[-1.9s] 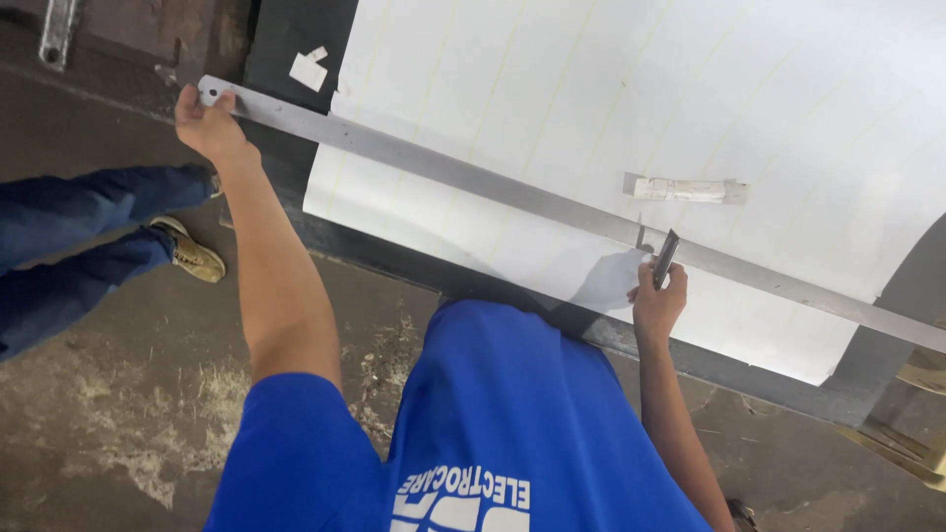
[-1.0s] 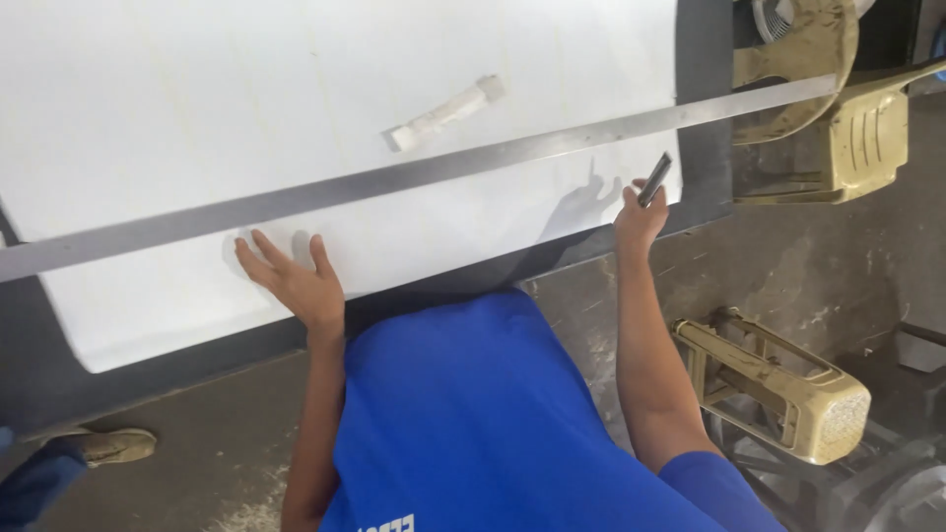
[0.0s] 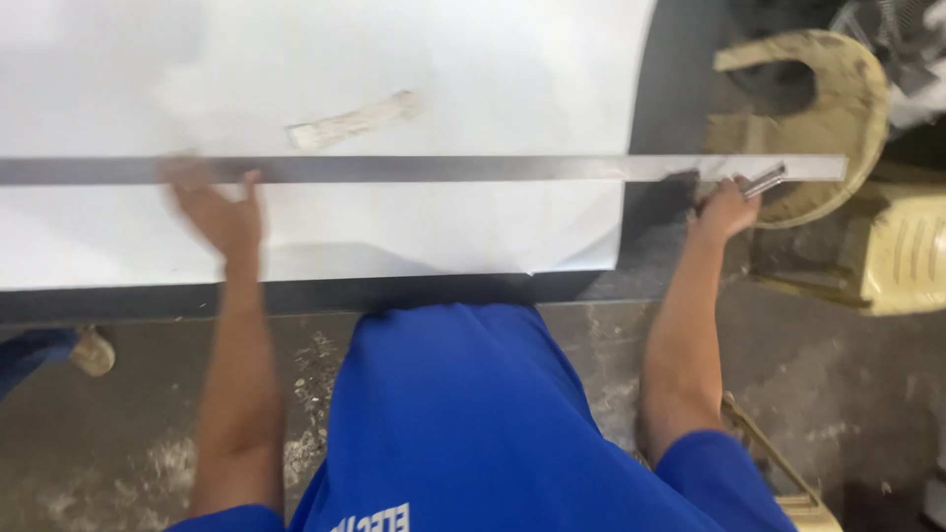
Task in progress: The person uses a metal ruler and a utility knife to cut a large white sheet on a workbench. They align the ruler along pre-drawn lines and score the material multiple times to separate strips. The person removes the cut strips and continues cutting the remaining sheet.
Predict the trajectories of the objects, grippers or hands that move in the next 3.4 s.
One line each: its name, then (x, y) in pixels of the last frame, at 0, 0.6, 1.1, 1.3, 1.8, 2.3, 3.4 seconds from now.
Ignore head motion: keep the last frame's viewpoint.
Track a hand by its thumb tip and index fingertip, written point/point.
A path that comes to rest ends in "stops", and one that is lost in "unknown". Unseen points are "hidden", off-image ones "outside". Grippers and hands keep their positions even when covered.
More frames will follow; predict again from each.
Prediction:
long metal ruler: (362, 170) (360, 166) (278, 164) (228, 160) (201, 159) (194, 171) (320, 173)
utility knife: (763, 183) (472, 145) outside outside outside outside (372, 158)
left hand: (254, 169)/(186, 153) (274, 98)/(226, 69) (145, 165)/(14, 158) (152, 158)/(20, 157) (166, 157)/(21, 155) (157, 162)/(35, 163) (209, 184)/(79, 166)
right hand: (725, 186)/(738, 172) (466, 162)/(462, 157) (22, 136)/(52, 137) outside/(14, 129) outside/(1, 132) outside (364, 175)/(384, 166)

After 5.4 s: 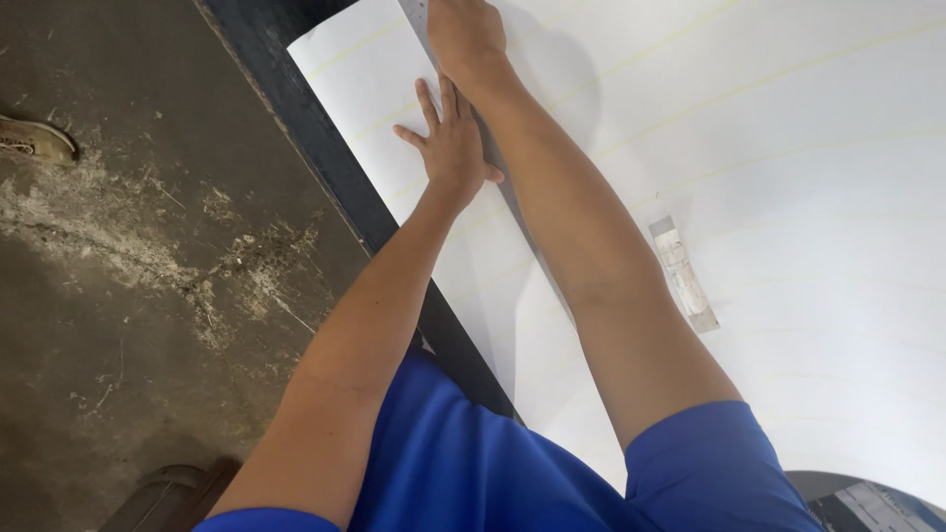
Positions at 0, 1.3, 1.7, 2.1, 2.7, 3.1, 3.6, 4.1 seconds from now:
long metal ruler: (529, 239) (550, 270) (563, 297) (555, 276) (570, 310) (568, 313) (571, 310) (582, 319)
utility knife: hidden (481, 107) (526, 192) (538, 214) (537, 218) (553, 251) (595, 329) (614, 352)
left hand: (499, 176)/(454, 78) (493, 182)/(446, 82) (494, 174)/(448, 82) (494, 167)/(453, 107) (567, 295)/(523, 223) (555, 282)/(518, 220) (563, 282)/(518, 223) (613, 384)/(589, 329)

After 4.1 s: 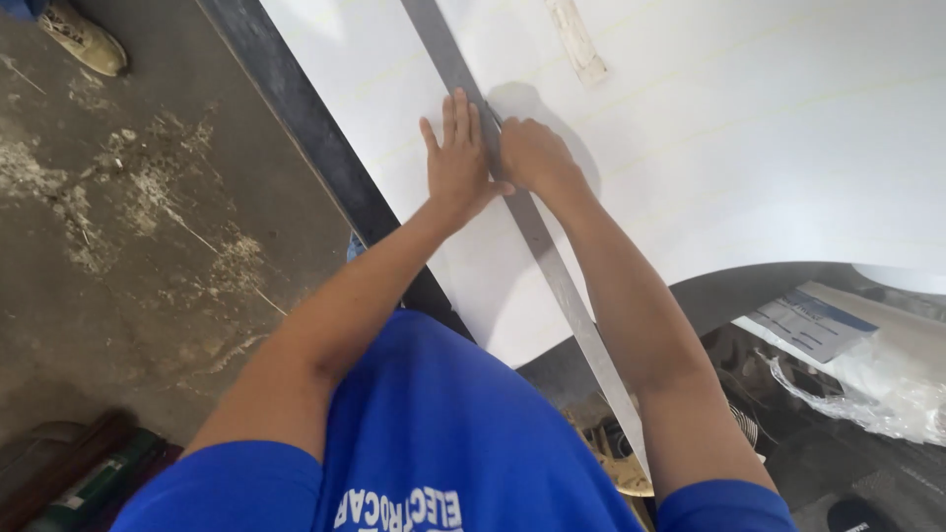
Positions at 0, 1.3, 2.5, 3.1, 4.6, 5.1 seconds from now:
long metal ruler: (461, 86) (515, 213) (534, 235) (544, 254) (546, 216) (478, 188)
utility knife: (497, 118) (509, 161) (545, 232) (594, 324) (756, 473) (620, 406)
long white cut strip: hidden hidden hidden hidden (423, 161) (378, 210)
left hand: (505, 180)/(470, 98) (504, 205)/(464, 107) (539, 262)/(511, 175) (536, 260)/(511, 172) (495, 343)/(519, 307) (438, 406)/(451, 339)
right hand: (500, 171)/(513, 148) (530, 191)/(527, 190) (568, 260)/(564, 263) (614, 351)/(611, 364) (717, 466)/(720, 467) (601, 414)/(605, 414)

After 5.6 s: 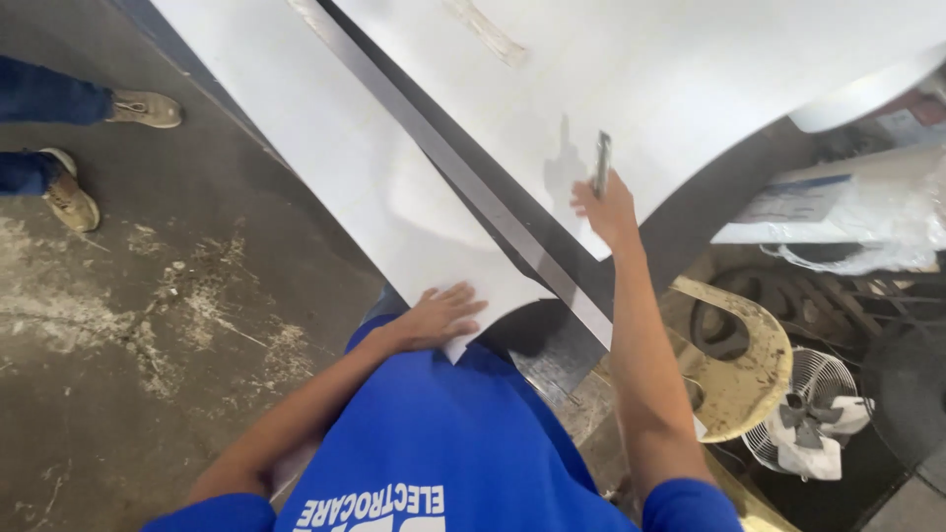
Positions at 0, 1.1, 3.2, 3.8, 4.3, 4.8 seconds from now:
utility knife: (602, 164) (569, 158) hidden outside outside (347, 25)
long white cut strip: (362, 170) (365, 166) (362, 43) outside outside outside
left hand: (481, 325)/(486, 302) (285, 133)/(253, 146) outside outside outside unknown
right hand: (578, 182)/(586, 181) (516, 225)/(535, 214) (556, 133)/(555, 119) outside outside (326, 36)/(321, 43)

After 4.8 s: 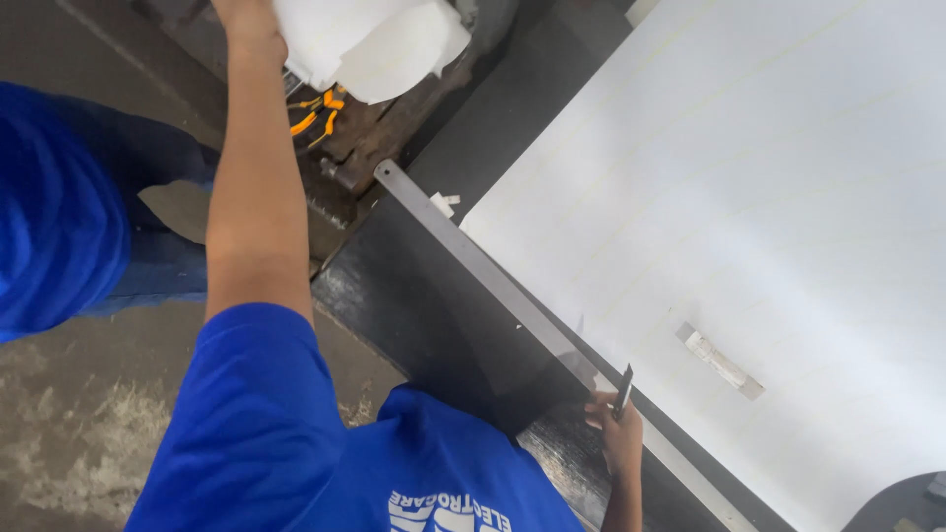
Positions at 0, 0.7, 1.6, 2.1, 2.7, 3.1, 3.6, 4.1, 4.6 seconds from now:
utility knife: (622, 393) (641, 417) (796, 437) (759, 370) outside outside outside outside outside
long white cut strip: (414, 162) (339, 33) hidden hidden hidden hidden hidden hidden hidden
small notched paper template: (720, 361) (720, 361) (720, 361) (716, 360) outside outside outside outside outside
right hand: (601, 400)/(595, 404) (624, 424)/(613, 423) (767, 444)/(770, 436) (727, 380)/(730, 379) outside outside outside outside outside

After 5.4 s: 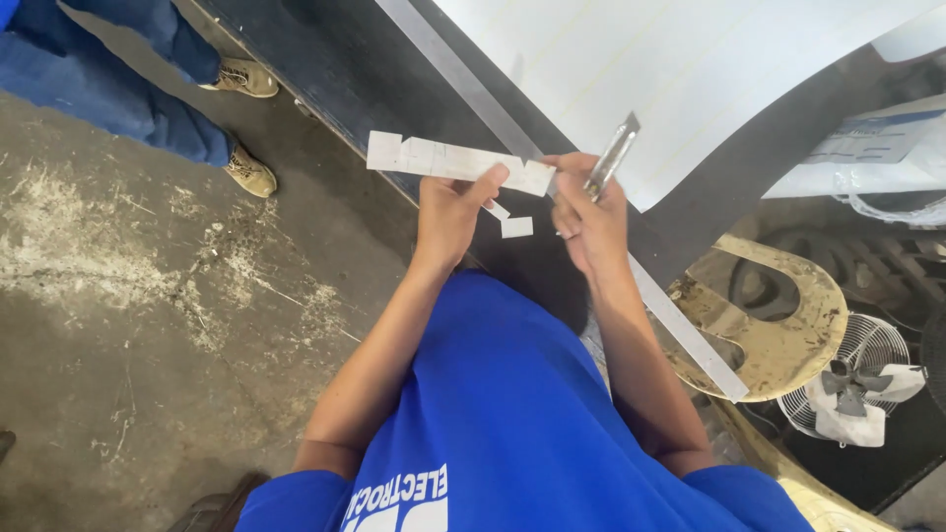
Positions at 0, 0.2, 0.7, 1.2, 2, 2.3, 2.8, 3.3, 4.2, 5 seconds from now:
long metal ruler: (507, 133) (507, 133) (507, 133) (507, 133) (507, 133) (507, 133) (507, 133) (507, 133) (507, 133) (616, 340)
utility knife: (610, 157) (610, 144) (551, 131) (572, 140) (570, 183) (760, 167) (732, 210) (912, 103) (755, 209) (667, 369)
large white sheet: (650, 66) (650, 66) (650, 66) (650, 66) (650, 66) (650, 66) (669, 37) (627, 34) outside (633, 35)
small notched paper template: (460, 163) (494, 194) (490, 230) (490, 223) (504, 219) (446, 195) (471, 189) (487, 218) (467, 243) (510, 290)
left hand: (505, 172)/(495, 180) (516, 223)/(497, 218) (480, 176)/(486, 179) (487, 176)/(494, 189) (526, 219)/(509, 208) (488, 206)/(460, 194) (474, 119)/(477, 140) (502, 166)/(492, 168) (480, 188)/(472, 199) (512, 228)/(514, 247)
right hand: (559, 172)/(563, 168) (560, 165)/(557, 151) (499, 154)/(505, 161) (506, 175)/(524, 163) (532, 201)/(537, 190) (711, 153)/(727, 155) (678, 213)/(695, 221) (876, 87)/(865, 118) (739, 204)/(728, 217) (651, 366)/(653, 381)

